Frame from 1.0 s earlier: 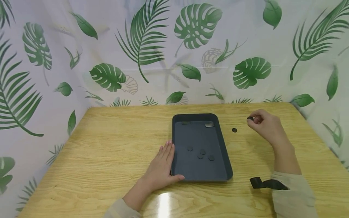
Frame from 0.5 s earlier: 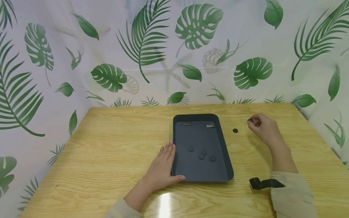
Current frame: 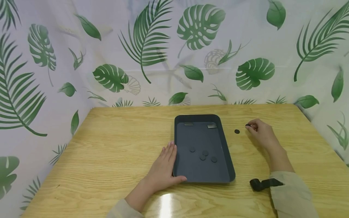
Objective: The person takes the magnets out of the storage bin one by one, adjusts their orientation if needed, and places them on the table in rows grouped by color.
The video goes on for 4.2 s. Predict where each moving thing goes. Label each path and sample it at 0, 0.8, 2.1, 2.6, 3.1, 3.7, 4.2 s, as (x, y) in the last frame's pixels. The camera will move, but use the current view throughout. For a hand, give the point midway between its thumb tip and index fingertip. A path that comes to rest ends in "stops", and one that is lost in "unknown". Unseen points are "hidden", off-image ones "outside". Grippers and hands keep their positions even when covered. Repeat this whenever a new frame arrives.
right hand: (246, 124) (245, 128) (246, 126) (244, 124) (242, 122) (237, 122) (225, 135)

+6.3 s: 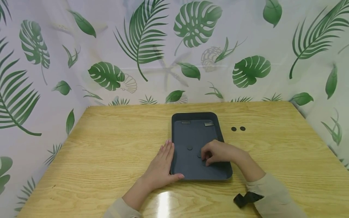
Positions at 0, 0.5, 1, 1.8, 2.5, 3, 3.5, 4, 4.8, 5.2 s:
round black magnet: (204, 161) (196, 167) (194, 167) (193, 166) (196, 161) (200, 156) (207, 147) (216, 137) (238, 122) (243, 119)
right hand: (207, 159) (199, 162) (196, 162) (197, 161) (199, 157) (203, 152) (209, 144) (218, 136) (237, 122) (243, 120)

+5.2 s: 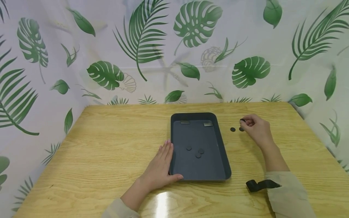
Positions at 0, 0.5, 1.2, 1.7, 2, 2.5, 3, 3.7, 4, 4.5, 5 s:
round black magnet: (243, 120) (249, 121) (251, 127) stops
right hand: (242, 120) (248, 120) (249, 126) (249, 126) (250, 126) (250, 123) (247, 119) (237, 118) (229, 123) (217, 129) (207, 139)

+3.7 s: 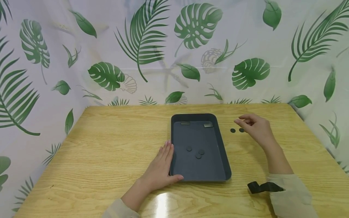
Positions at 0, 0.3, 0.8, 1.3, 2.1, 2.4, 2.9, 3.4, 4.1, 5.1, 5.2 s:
right hand: (237, 119) (229, 124) (217, 130) (207, 140) (201, 151) (201, 153) (202, 157) (202, 159) (202, 156) (205, 150) (207, 149)

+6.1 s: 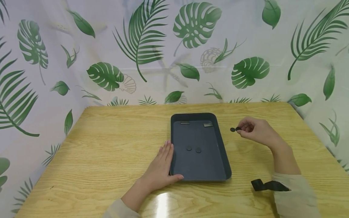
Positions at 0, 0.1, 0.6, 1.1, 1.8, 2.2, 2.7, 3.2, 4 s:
round black magnet: (238, 129) (242, 127) (258, 124) (256, 128) (254, 136) (254, 137) stops
right hand: (238, 129) (242, 128) (257, 125) (255, 128) (252, 135) (252, 136) (252, 136) (255, 129) (245, 126)

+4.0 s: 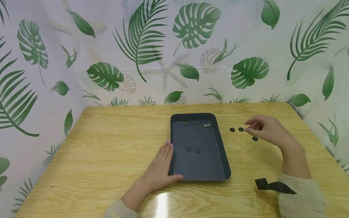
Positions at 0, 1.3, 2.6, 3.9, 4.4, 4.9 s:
right hand: (245, 126) (216, 135) (200, 143) (201, 149) stops

